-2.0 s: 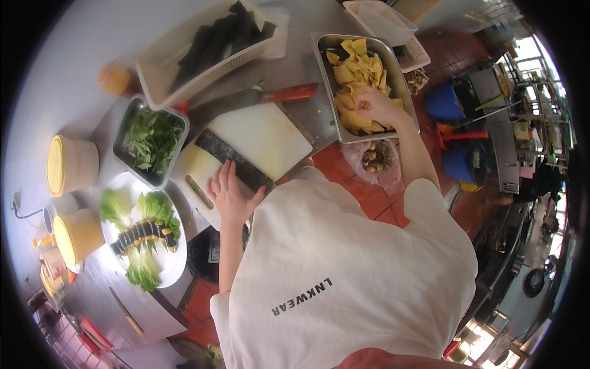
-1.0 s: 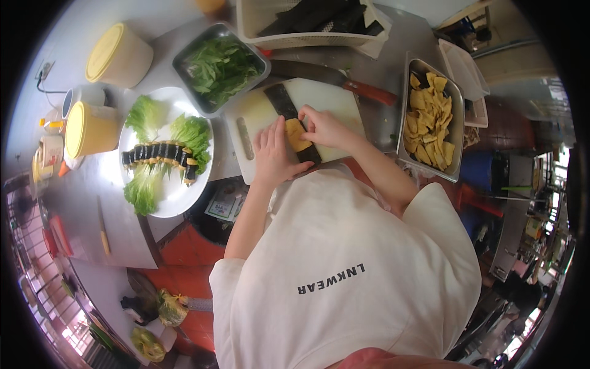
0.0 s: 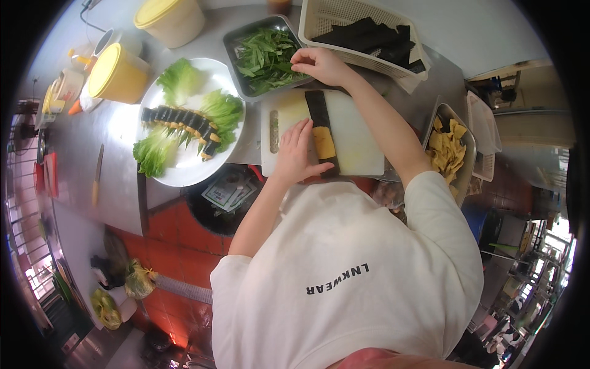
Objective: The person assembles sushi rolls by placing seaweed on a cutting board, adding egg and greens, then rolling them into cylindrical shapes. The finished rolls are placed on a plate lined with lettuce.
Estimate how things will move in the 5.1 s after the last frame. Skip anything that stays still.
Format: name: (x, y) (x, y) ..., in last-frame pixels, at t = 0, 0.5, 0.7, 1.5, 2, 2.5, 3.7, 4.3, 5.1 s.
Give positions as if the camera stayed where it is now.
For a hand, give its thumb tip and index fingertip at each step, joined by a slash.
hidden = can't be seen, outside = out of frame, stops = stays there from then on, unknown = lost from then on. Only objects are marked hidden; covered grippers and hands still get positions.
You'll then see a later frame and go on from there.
dark seaweed strip: (320, 124) (320, 124) (320, 124) (321, 125) (320, 121) (319, 116) (318, 110) stops
yellow egg slice: (324, 142) (323, 143) (323, 142) (324, 143) (321, 136) (323, 133) (318, 126) (316, 127) hidden
green leaf sprig: (294, 68) (321, 139) (324, 143) (324, 144) (323, 145) hidden hidden hidden hidden
left hand: (328, 163)/(310, 120) (320, 153)/(321, 141) (319, 152)/(321, 146) (328, 175)/(321, 145) (322, 158)/(321, 146) (319, 146)/(321, 139) (319, 143)/(319, 131) (325, 164)/(323, 132) (324, 165)/(318, 129)
right hand: (294, 72)/(293, 69) (327, 144)/(326, 139) (333, 149)/(333, 142) (336, 171)/(333, 162) (330, 153)/(330, 149) (329, 151)/(327, 143) (325, 136)/(321, 129) (326, 134)/(323, 128) (323, 129)/(320, 122)

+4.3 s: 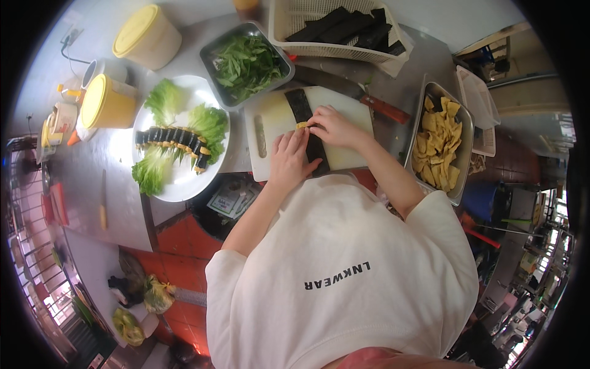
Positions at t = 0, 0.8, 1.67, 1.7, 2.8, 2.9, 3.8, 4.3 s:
left hand: (317, 161)/(309, 130) (316, 163)/(304, 128) (318, 161)/(300, 124) (318, 161)/(300, 123) (316, 155)/(296, 119) (311, 147)/(301, 122) (301, 130)/(300, 121) (297, 123)/(296, 114)
right hand: (313, 131)/(310, 125) (310, 127)/(306, 120) (307, 118)/(302, 109) (308, 119)/(303, 111) (315, 138)/(305, 129) (314, 137)/(305, 127) (308, 125)/(303, 117) (305, 119)/(300, 111)

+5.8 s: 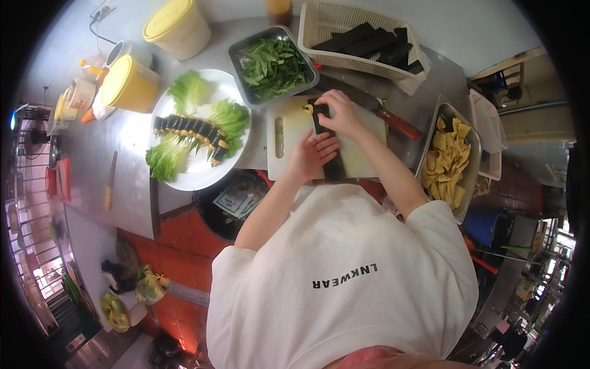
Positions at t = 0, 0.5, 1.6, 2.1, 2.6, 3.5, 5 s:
dark seaweed strip: (320, 109) (333, 134) (200, 163) stops
left hand: (312, 129)/(330, 134) (323, 137)/(327, 137) (260, 155)/(259, 143) (322, 166)/(321, 147) (323, 172)/(321, 148) (331, 178)/(315, 131) (278, 110)/(274, 99)
right hand: (321, 116)/(319, 105) (344, 142)/(344, 126) (334, 157)/(328, 142) (399, 130)/(399, 121) (443, 141)/(445, 140) (337, 140)/(341, 132) (290, 104)/(290, 102)

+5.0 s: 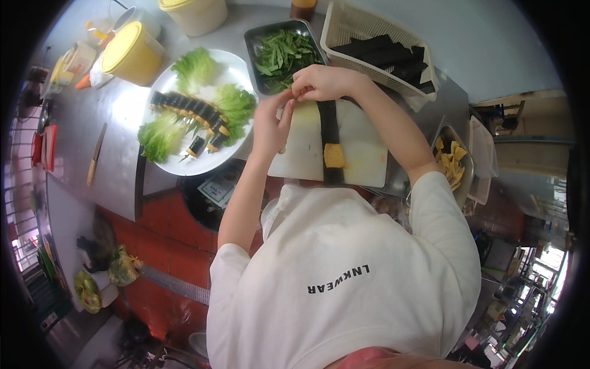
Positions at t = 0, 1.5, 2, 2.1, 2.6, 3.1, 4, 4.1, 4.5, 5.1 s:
green leaf sprig: (292, 95) (278, 114) (280, 120) (280, 118) (293, 105) (305, 135) (331, 152) (331, 152) (332, 154) hidden
left hand: (289, 104)/(288, 92) (275, 107)/(277, 104) (275, 113)/(278, 109) (274, 109)/(277, 105) (287, 98)/(291, 96) (302, 137)/(306, 135) (325, 154)/(329, 150) (326, 154)/(329, 151) (325, 158)/(328, 155) (329, 167)/(327, 153)
right hand: (302, 101)/(302, 99) (298, 72)/(301, 67) (297, 69)/(298, 65) (299, 63)/(300, 59) (292, 99)/(295, 99) (350, 140)/(358, 139) (336, 130)/(330, 127) (338, 133)/(334, 132) (340, 181)/(338, 173) (339, 165)/(340, 164)

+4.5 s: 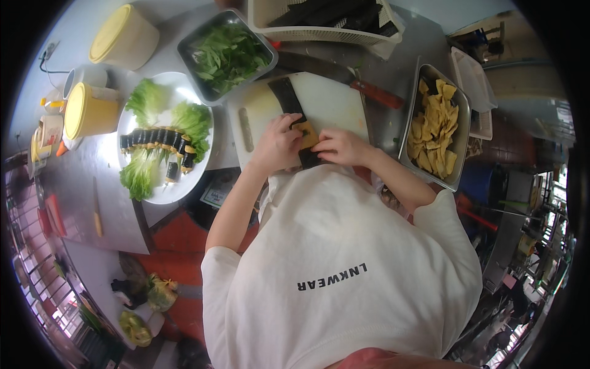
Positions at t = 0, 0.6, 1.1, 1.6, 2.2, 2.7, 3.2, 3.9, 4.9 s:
dark seaweed strip: (294, 113) (292, 108) (291, 104) (290, 104) (289, 103) (288, 101) (287, 101) (287, 93) (283, 87)
yellow egg slice: (306, 135) (305, 129) (305, 125) (304, 122) hidden hidden hidden hidden hidden
left hand: (298, 140)/(300, 136) (305, 148)/(298, 134) (298, 133)/(297, 128) (297, 133)/(296, 125) (295, 129)/(295, 121) (294, 125)/(294, 114) (292, 122)/(291, 110) (285, 106)/(284, 97) (283, 101)/(284, 91)
right hand: (322, 157)/(317, 151) (315, 142)/(316, 140) (312, 140)/(310, 133) (308, 135)/(304, 125) (305, 126)/(301, 116) (306, 121)/(299, 104) (304, 120)/(297, 111) (299, 111)/(291, 101) (294, 92)/(289, 85)

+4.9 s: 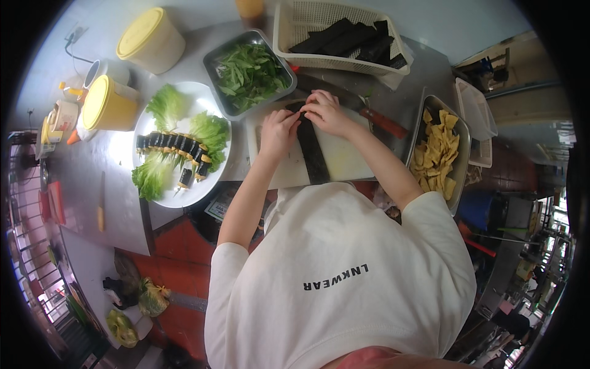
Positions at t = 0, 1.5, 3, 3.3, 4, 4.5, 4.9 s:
dark seaweed strip: (300, 110) (298, 121) (205, 170) stops
left hand: (298, 123)/(299, 114) (289, 122)/(300, 124) (305, 168)/(303, 148) stops
right hand: (308, 115)/(304, 109) (305, 124)/(300, 113) (404, 113)/(403, 109) (431, 148)/(433, 145) (429, 139)/(434, 139) (431, 139)/(437, 140) (439, 137)/(444, 138)

